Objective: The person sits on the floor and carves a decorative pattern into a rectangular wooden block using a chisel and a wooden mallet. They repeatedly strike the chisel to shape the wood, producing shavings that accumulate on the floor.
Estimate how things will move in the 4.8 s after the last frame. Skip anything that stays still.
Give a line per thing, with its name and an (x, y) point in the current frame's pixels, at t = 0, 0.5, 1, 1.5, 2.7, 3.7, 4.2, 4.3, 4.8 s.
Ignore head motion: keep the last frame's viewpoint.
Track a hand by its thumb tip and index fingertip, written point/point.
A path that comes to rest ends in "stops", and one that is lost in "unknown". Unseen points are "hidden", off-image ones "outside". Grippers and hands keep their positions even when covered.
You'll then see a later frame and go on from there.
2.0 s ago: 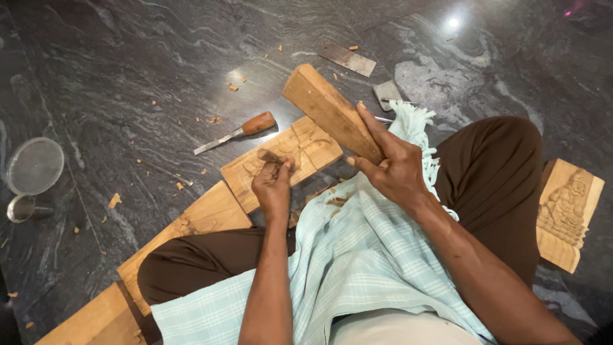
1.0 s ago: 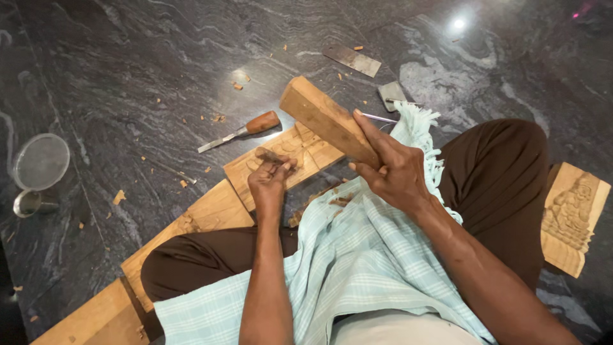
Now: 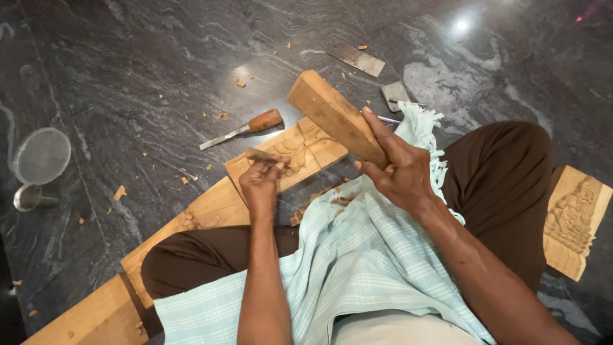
wooden mallet: (336, 117) (325, 125) (309, 137) (325, 127) (287, 148) (325, 118) (322, 124) (322, 125) (319, 128)
small dark-handled carving chisel: (266, 158) (279, 159) (276, 162) (262, 161) (282, 165) (254, 161) (269, 159) stops
left hand: (279, 166)/(280, 158) (288, 167)/(291, 161) (289, 168)/(291, 165) (279, 164)/(277, 160) (288, 166)/(285, 159) (272, 166)/(269, 160) (285, 161)/(284, 160) stops
right hand: (358, 163)/(368, 110) (350, 172)/(356, 117) (334, 173)/(334, 131) (352, 171)/(354, 120) (329, 171)/(299, 135) (349, 162)/(351, 108) (349, 167)/(347, 114) (349, 167)/(347, 114) (345, 170)/(343, 117)

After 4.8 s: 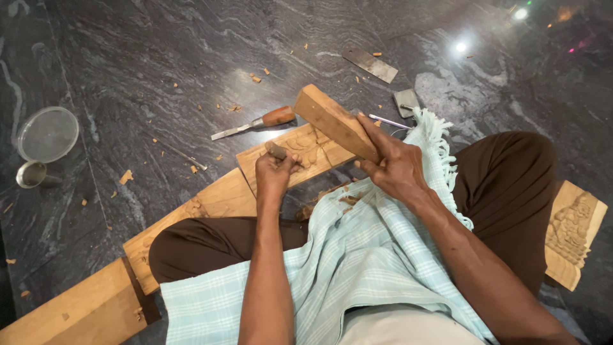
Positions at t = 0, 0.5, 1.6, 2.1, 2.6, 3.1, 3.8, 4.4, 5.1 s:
wooden mallet: (336, 123) (295, 120) (306, 99) (305, 104) (300, 107) (362, 122) (353, 131) (343, 127) (323, 135)
small dark-handled carving chisel: (279, 153) (284, 146) (286, 149) (287, 150) (297, 152) (238, 150) (285, 146) (293, 151) (291, 160)
left hand: (293, 156)/(293, 154) (295, 155)/(296, 153) (297, 154)/(298, 155) (299, 154)/(300, 158) (306, 157)/(301, 152) (252, 145)/(253, 146) (299, 159)/(297, 156) (304, 158)/(301, 156) (301, 163)/(300, 158)
right hand: (358, 166)/(362, 113) (339, 149)/(310, 106) (338, 142)/(335, 88) (338, 149)/(335, 94) (336, 148)/(328, 98) (372, 165)/(384, 118) (360, 168)/(374, 129) (356, 169)/(367, 123) (351, 173)/(348, 126)

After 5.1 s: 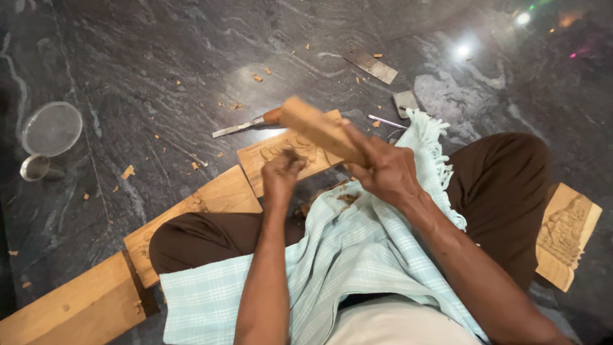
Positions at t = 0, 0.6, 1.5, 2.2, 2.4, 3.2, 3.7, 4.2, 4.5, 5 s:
wooden mallet: (323, 131) (328, 124) (333, 123) (328, 131) (328, 131) (322, 127) (315, 121) (319, 118) (335, 115) (327, 117)
small dark-handled carving chisel: (291, 156) (284, 145) (277, 148) (281, 144) (281, 144) (283, 143) (293, 145) (289, 147) (278, 139) (281, 142)
left hand: (301, 159)/(300, 154) (296, 157)/(298, 154) stops
right hand: (349, 169)/(347, 123) (348, 166)/(356, 116) (347, 166)/(361, 116) (347, 172)/(354, 123) (348, 171)/(353, 123) (341, 171)/(349, 120) (335, 161)/(339, 112) (337, 159)/(345, 113) (350, 160)/(362, 110) (344, 162)/(355, 112)

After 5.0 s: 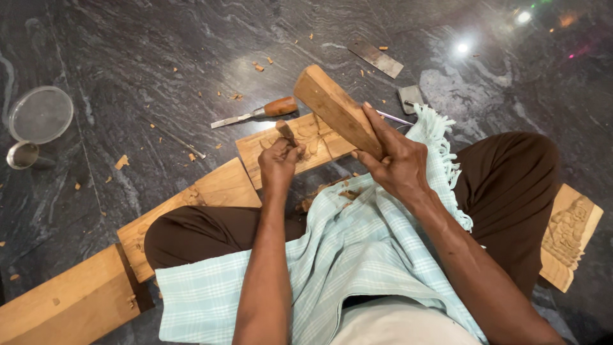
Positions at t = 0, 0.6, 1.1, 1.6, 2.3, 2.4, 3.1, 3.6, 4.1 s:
wooden mallet: (338, 110) (317, 113) (309, 122) (359, 94) (356, 93) (350, 93) (346, 108) (346, 112) (344, 115)
small dark-handled carving chisel: (286, 134) (293, 135) (298, 144) (260, 134) (294, 135) (296, 135) (263, 128) (295, 123) (297, 125)
left hand: (298, 147)/(299, 144) (306, 146)/(302, 145) (306, 150)/(303, 145) (282, 141)/(280, 136) (301, 148)/(305, 146) (301, 147)/(306, 145) (280, 141)/(282, 137) (301, 145)/(305, 137) (301, 145)/(305, 139)
right hand: (353, 157)/(367, 106) (347, 147)/(339, 104) (346, 147)/(330, 111) (365, 143)/(388, 90) (362, 142)/(385, 90) (360, 142)/(382, 90) (365, 146)/(373, 102) (362, 154)/(373, 105) (361, 156)/(371, 107)

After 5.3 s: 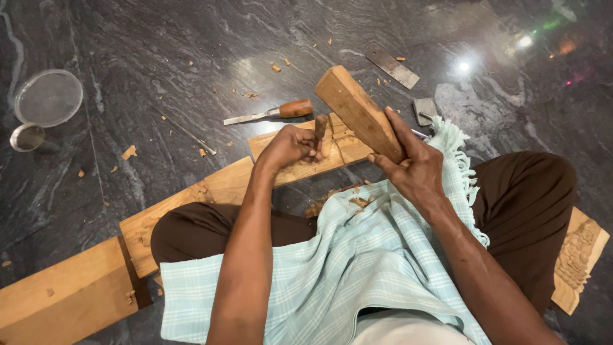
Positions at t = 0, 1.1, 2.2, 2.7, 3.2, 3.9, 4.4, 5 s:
wooden mallet: (359, 113) (344, 124) (356, 115) (352, 119) (348, 118) (327, 120) (361, 110) (335, 128)
small dark-handled carving chisel: (320, 132) (322, 140) (314, 137) (309, 132) (310, 138) (313, 142) (306, 136) (312, 145)
right hand: (369, 160)/(388, 109) (372, 161)/(369, 118) (367, 160)/(387, 111) (365, 164)/(383, 115) (363, 161)/(379, 114) (365, 161)/(357, 121) (373, 156)/(392, 106) (373, 164)/(365, 124)

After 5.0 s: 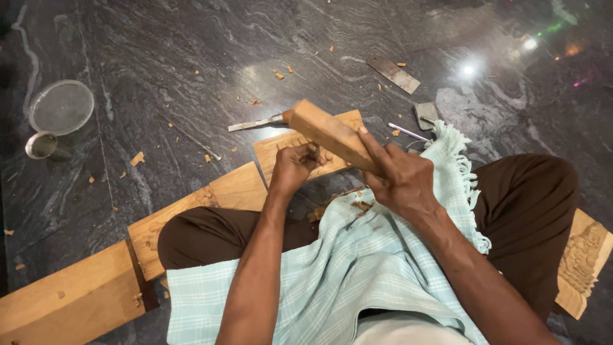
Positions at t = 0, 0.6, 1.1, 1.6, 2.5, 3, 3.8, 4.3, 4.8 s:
wooden mallet: (333, 135) (345, 128) (351, 121) (336, 134) (371, 122) (364, 113) (364, 116) (371, 106) (360, 100)
small dark-handled carving chisel: (313, 150) (304, 148) (309, 143) (314, 148) (281, 128) (266, 124) (297, 152) (296, 150) (311, 152)
left hand: (317, 157)/(320, 157) (312, 157)/(314, 154) (317, 158)/(320, 154) (319, 159)/(322, 152) (272, 141)/(270, 141) (279, 133)/(282, 132) (312, 155)/(307, 156) (312, 156)/(310, 155) (319, 155)/(315, 149)
right hand: (372, 171)/(363, 131) (372, 166)/(375, 123) (372, 165)/(382, 118) (374, 168)/(362, 131) (366, 156)/(377, 152) (363, 148)/(376, 141) (366, 151)/(373, 144) (372, 146)/(379, 138) (372, 149)/(396, 101)

